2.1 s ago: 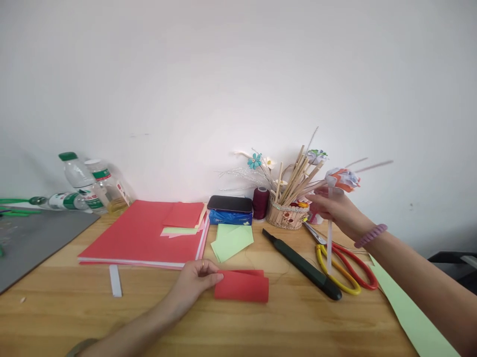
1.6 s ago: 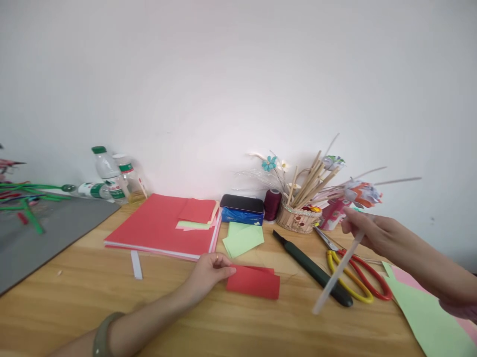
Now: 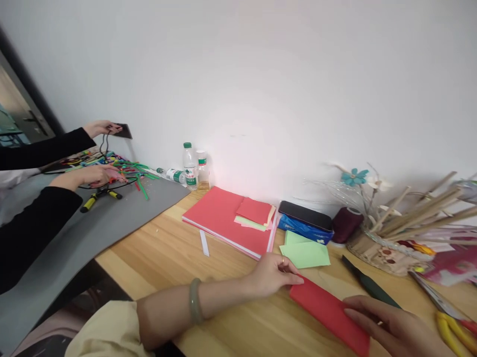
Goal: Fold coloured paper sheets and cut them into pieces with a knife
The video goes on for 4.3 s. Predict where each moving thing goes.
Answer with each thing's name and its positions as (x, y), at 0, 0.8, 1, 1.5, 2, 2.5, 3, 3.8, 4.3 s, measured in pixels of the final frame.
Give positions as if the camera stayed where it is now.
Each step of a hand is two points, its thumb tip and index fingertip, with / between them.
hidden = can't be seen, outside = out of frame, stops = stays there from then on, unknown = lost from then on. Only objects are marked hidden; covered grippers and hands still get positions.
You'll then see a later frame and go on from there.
small folded red paper: (328, 312) (335, 302) (336, 302) (337, 301) (337, 302) (337, 303) (337, 304) (327, 310) (315, 315)
left hand: (311, 285)/(302, 281) (313, 282)/(300, 279) (312, 282)/(300, 280) (311, 282)/(300, 280) (310, 281)/(298, 279) (311, 283)/(299, 279) (311, 284)/(300, 283) (299, 292)/(292, 291) (281, 292)/(287, 300)
right hand: (342, 307)/(336, 311) (363, 300)/(350, 291) (364, 299)/(353, 292) (366, 296)/(360, 303) (368, 301)/(361, 303) (365, 300)/(358, 300) (366, 301)/(358, 301) (348, 301)/(341, 310) (337, 310)/(332, 316)

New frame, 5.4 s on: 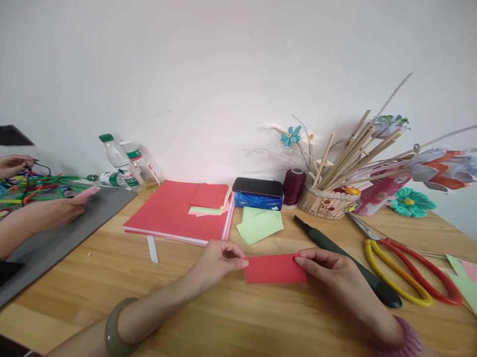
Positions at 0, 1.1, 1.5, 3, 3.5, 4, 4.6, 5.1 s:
small folded red paper: (275, 269) (268, 275) (268, 274) (270, 271) (267, 272) (267, 277) stops
left hand: (250, 263)/(244, 263) (240, 263)/(243, 268) (239, 263)/(250, 255) (254, 281)/(262, 273) (254, 270)/(259, 272) (258, 269)/(264, 265) (256, 272)/(265, 271) (255, 293)/(257, 280)
right hand: (295, 256)/(293, 262) (293, 268)/(293, 274) (291, 267)/(291, 272) unknown

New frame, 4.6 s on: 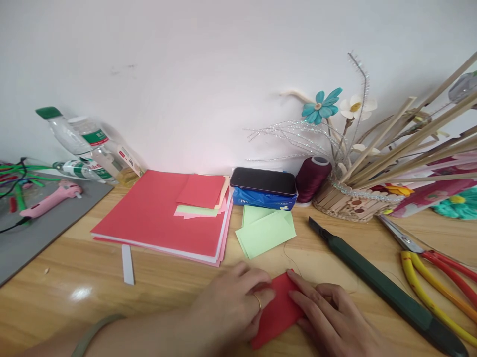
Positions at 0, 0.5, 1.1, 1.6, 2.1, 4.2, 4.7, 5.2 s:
small folded red paper: (274, 309) (272, 308) (276, 302) (293, 285) (286, 281) (281, 292) (276, 302) (279, 299)
left hand: (261, 298)/(273, 298) (260, 330)/(262, 308) (249, 321)/(251, 329) (273, 290)/(266, 297) (262, 276)/(255, 294) (252, 296)/(227, 310) (244, 309)/(227, 331) (255, 317)/(273, 315)
right hand: (310, 323)/(287, 289) (304, 328)/(286, 295) (301, 315)/(293, 299) (312, 290)/(304, 291) (309, 293)/(315, 308) unknown

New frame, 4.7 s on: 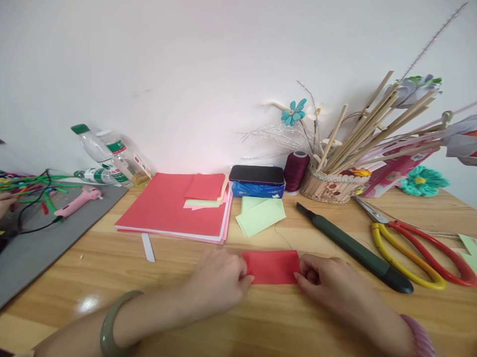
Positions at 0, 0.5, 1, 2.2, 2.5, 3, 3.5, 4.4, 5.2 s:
left hand: (246, 274)/(234, 290) (255, 278)/(269, 276) (256, 286)/(259, 286) (267, 276)/(256, 279) (266, 276)/(256, 282) (266, 278)/(268, 275) (270, 285)/(272, 270) (253, 281)/(255, 273) (245, 278)/(252, 268)
right hand: (302, 274)/(311, 286) (306, 273)/(311, 284) (300, 281)/(283, 276) (299, 277)/(290, 287) (299, 281)/(295, 293) (290, 277)/(274, 262) (295, 288)/(275, 266) (301, 282)/(282, 256) (309, 282)/(296, 255)

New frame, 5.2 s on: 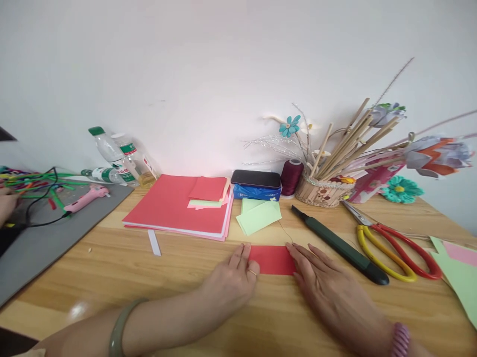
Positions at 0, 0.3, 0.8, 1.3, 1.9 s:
small folded red paper: (270, 260) (268, 273) (275, 273) (273, 286) (264, 295)
dark green utility knife: (341, 245) (341, 245) (338, 244) (344, 254) (361, 315)
left hand: (243, 271)/(250, 262) (247, 269)/(246, 253) (264, 276)/(259, 255) (268, 276)/(267, 258) (272, 271)/(271, 256)
right hand: (300, 274)/(290, 250) (296, 305)/(288, 277) (335, 252)/(333, 235) (351, 266)/(351, 255) (378, 334)/(364, 311)

